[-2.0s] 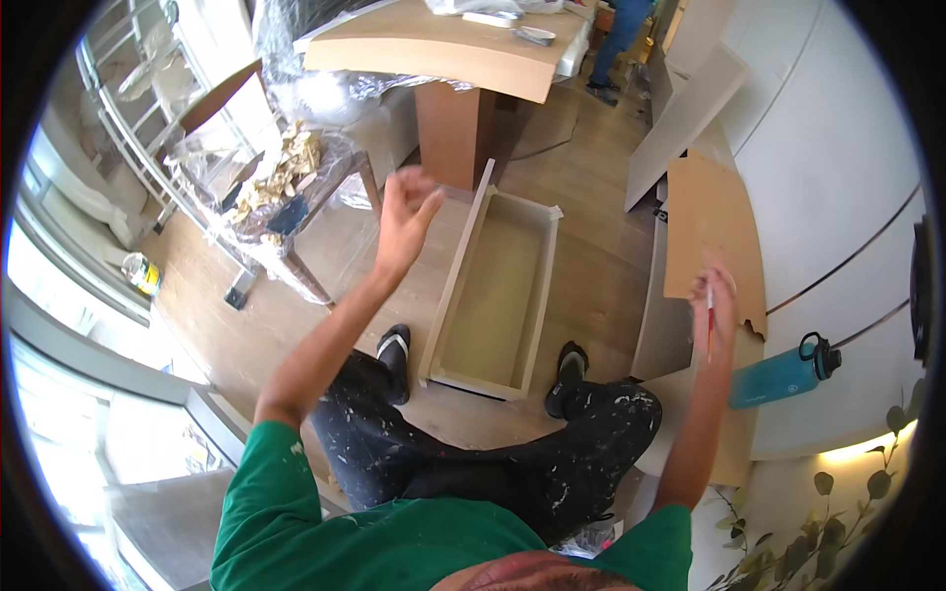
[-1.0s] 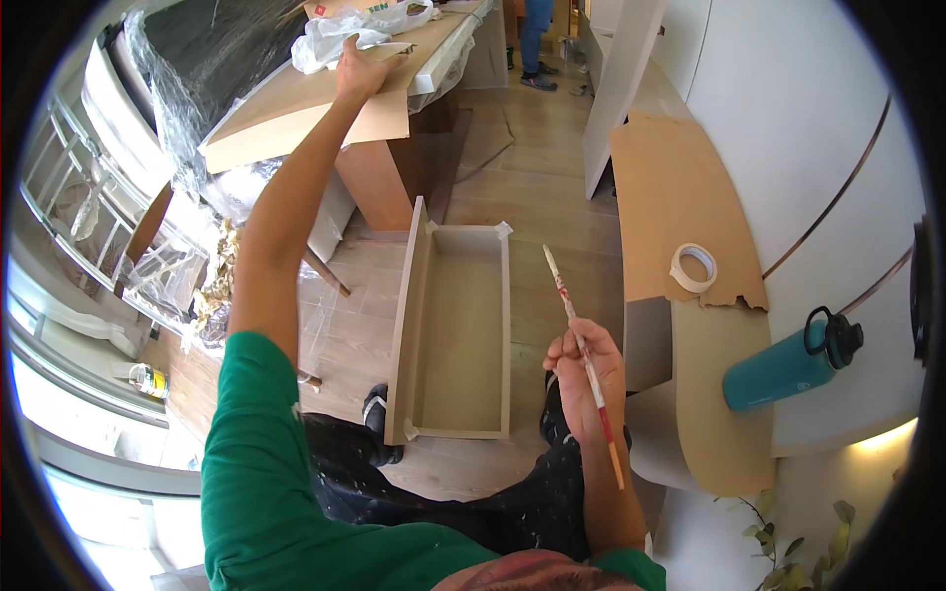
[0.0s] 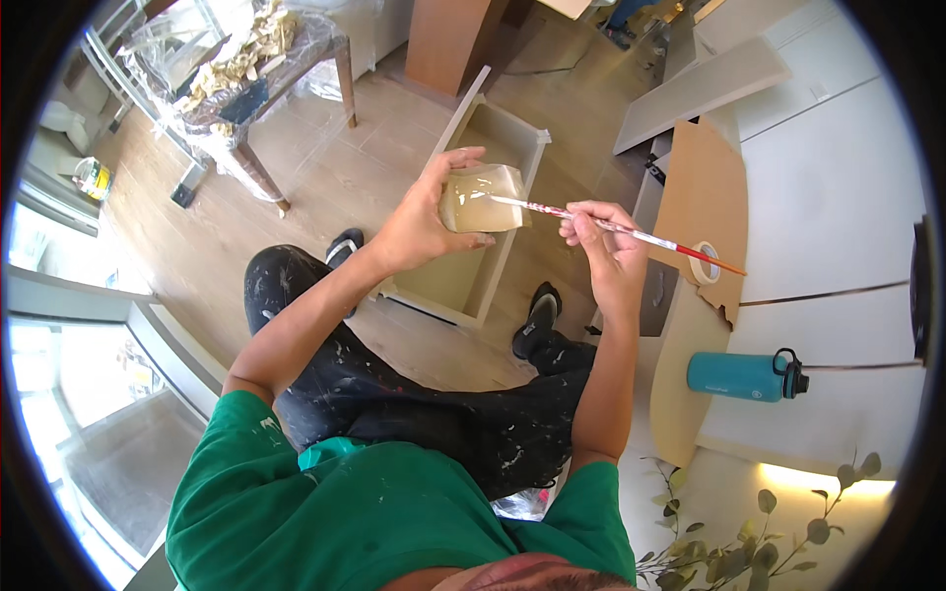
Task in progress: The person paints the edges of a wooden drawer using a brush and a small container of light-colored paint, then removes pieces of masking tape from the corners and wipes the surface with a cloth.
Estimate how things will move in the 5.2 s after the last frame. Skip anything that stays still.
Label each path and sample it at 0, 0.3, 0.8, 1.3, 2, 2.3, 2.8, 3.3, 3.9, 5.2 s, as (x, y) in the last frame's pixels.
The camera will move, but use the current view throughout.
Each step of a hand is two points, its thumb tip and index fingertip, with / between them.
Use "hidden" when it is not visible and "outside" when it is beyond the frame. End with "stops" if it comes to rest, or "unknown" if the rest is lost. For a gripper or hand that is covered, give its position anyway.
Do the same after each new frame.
thin red and white paintbrush: (615, 229) (608, 247) (616, 253) (615, 253) (606, 267) (614, 264) (601, 260) (611, 258) (616, 258) (618, 255)
small container of cream paint: (482, 198) (489, 212) stops
right hand: (579, 217)/(568, 204) (559, 229)/(552, 218) (551, 230)/(542, 223) (544, 228)/(535, 221) (536, 243)/(530, 233) (541, 236)/(536, 228) (536, 225)/(533, 215) (541, 238)/(535, 232) stops

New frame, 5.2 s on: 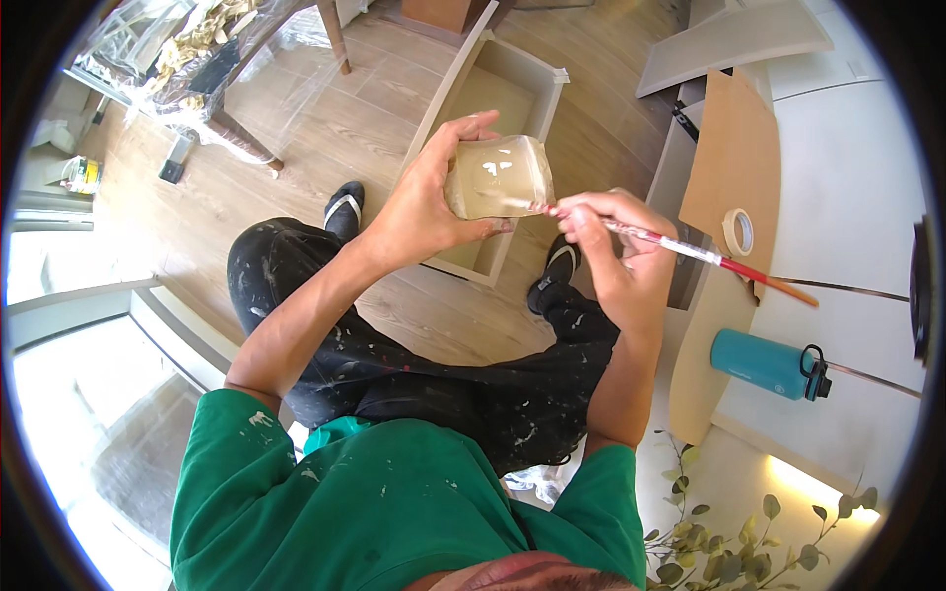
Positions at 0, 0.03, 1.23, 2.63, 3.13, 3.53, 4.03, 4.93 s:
thin red and white paintbrush: (662, 241) (667, 241) (650, 250) (677, 246) (671, 264) (657, 249) (656, 245) (668, 237)
small container of cream paint: (498, 177) (497, 175) (498, 179) (504, 191) (504, 189) (502, 189) (502, 192) (511, 199)
left hand: (503, 230)/(496, 114) (503, 229)/(495, 113) (505, 231)/(499, 117) (501, 238)/(506, 124) (506, 241)/(506, 125) (503, 241)/(504, 124) (505, 243)/(506, 125) (506, 250)/(513, 129)
right hand: (571, 207)/(564, 201) (575, 205)/(568, 199) (567, 206)/(560, 197) (600, 221)/(589, 219) (589, 224)/(582, 217) (570, 215)/(561, 209) (568, 209)/(562, 202) (579, 207)/(571, 200)

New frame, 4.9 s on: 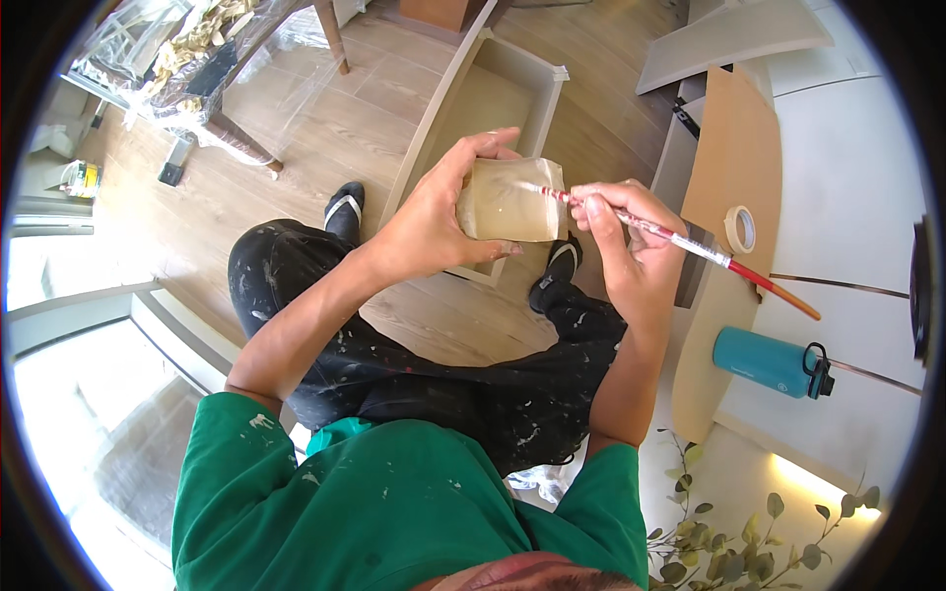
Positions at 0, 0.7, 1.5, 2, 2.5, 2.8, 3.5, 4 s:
thin red and white paintbrush: (670, 236) (685, 254) (672, 237) (662, 237) (664, 226) (674, 232) (666, 204) (684, 208)
right hand: (580, 207)/(572, 200) (594, 222)/(590, 221) (579, 207)/(572, 201) (584, 209)/(577, 205) (621, 218)/(612, 201) (638, 229)/(628, 215) (650, 197)/(630, 188) (660, 194)/(641, 190)

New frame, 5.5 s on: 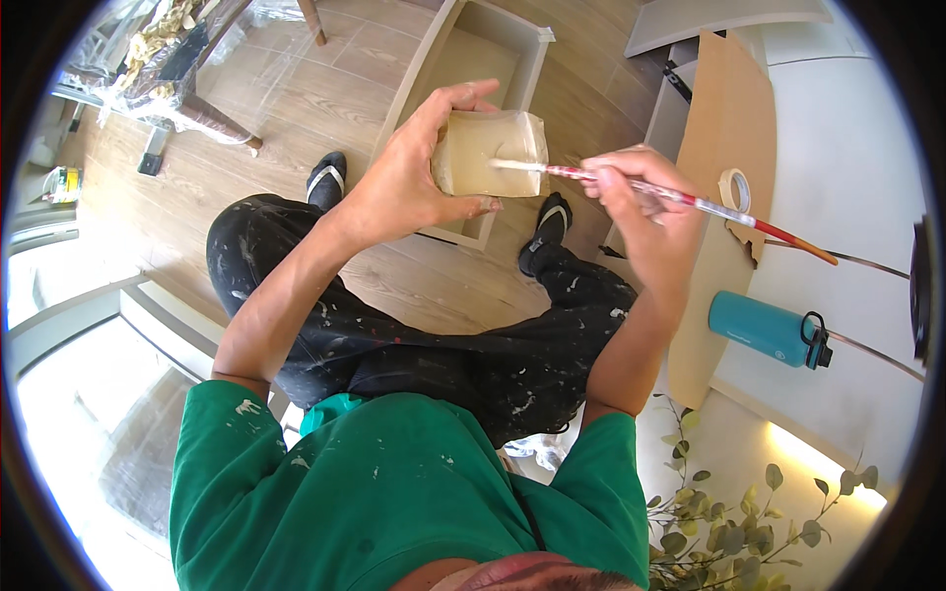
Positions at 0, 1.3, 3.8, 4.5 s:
thin red and white paintbrush: (670, 195) (688, 155) (445, 202) (449, 201)
small container of cream paint: (491, 154) (450, 101) hidden hidden
left hand: (488, 204)/(492, 81) (457, 146)/(432, 32) (411, 22)/outside (414, 22)/outside
right hand: (602, 175)/(595, 163) (682, 145)/(660, 132) (409, 207)/(406, 206) (412, 204)/(409, 204)

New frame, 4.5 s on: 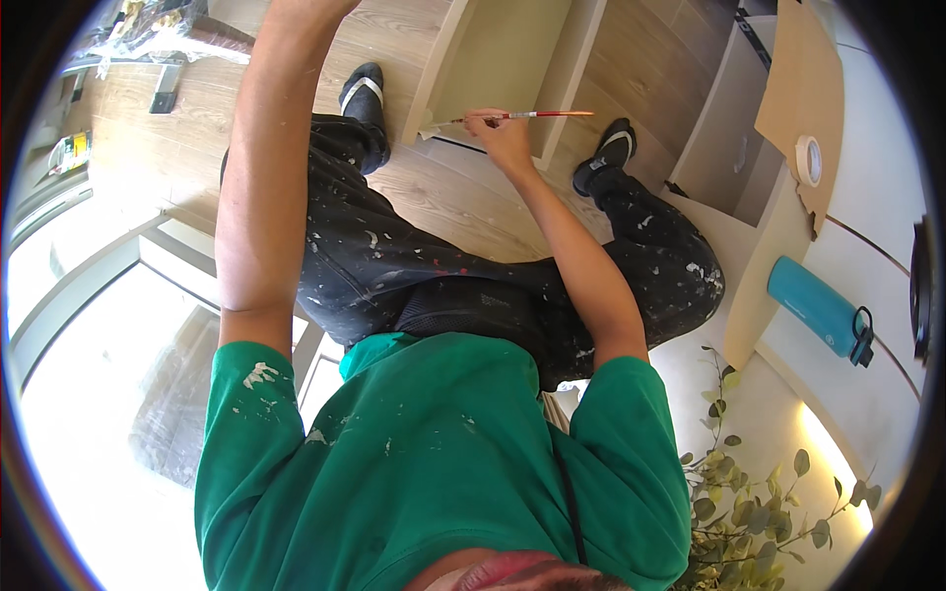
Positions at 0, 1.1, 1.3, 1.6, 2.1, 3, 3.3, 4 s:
thin red and white paintbrush: (510, 115) (502, 118) (502, 117) (506, 116) (508, 115) (507, 117) (509, 116) (764, 90)
right hand: (468, 117)/(465, 116) (459, 123)/(456, 121) (461, 121)/(457, 120) (466, 117)/(463, 117) (468, 116)/(467, 117) (466, 119)/(465, 119) (466, 117)/(465, 117) (740, 64)/(731, 49)

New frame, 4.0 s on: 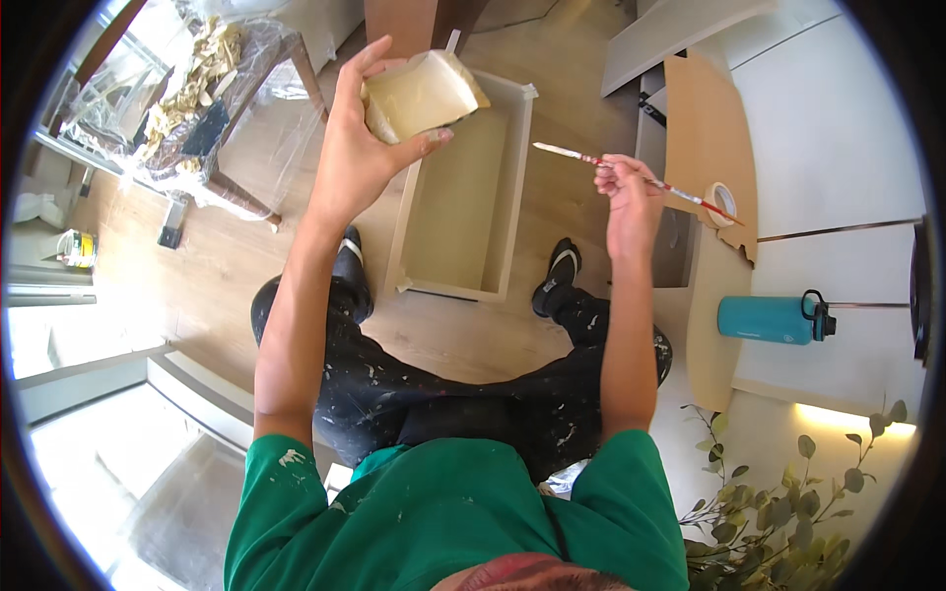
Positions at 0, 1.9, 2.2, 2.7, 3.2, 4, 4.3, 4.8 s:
thin red and white paintbrush: (641, 177) (620, 96) (589, 95) (582, 92) (579, 91) stops
small container of cream paint: (421, 98) (385, 124) (350, 104) (326, 85) (324, 84) (315, 88) (316, 89) (322, 85)
left hand: (445, 136)/(394, 44) (409, 164)/(334, 79) (382, 124)/(300, 75) (363, 101)/(281, 65) (359, 97)/(275, 64) (346, 101)/(272, 71) (348, 102)/(272, 70) (357, 96)/(272, 65)
right hand: (618, 166)/(609, 157) (592, 90)/(587, 89) (560, 91)/(557, 92) (555, 93)/(552, 93) (553, 91)/(552, 92) stops

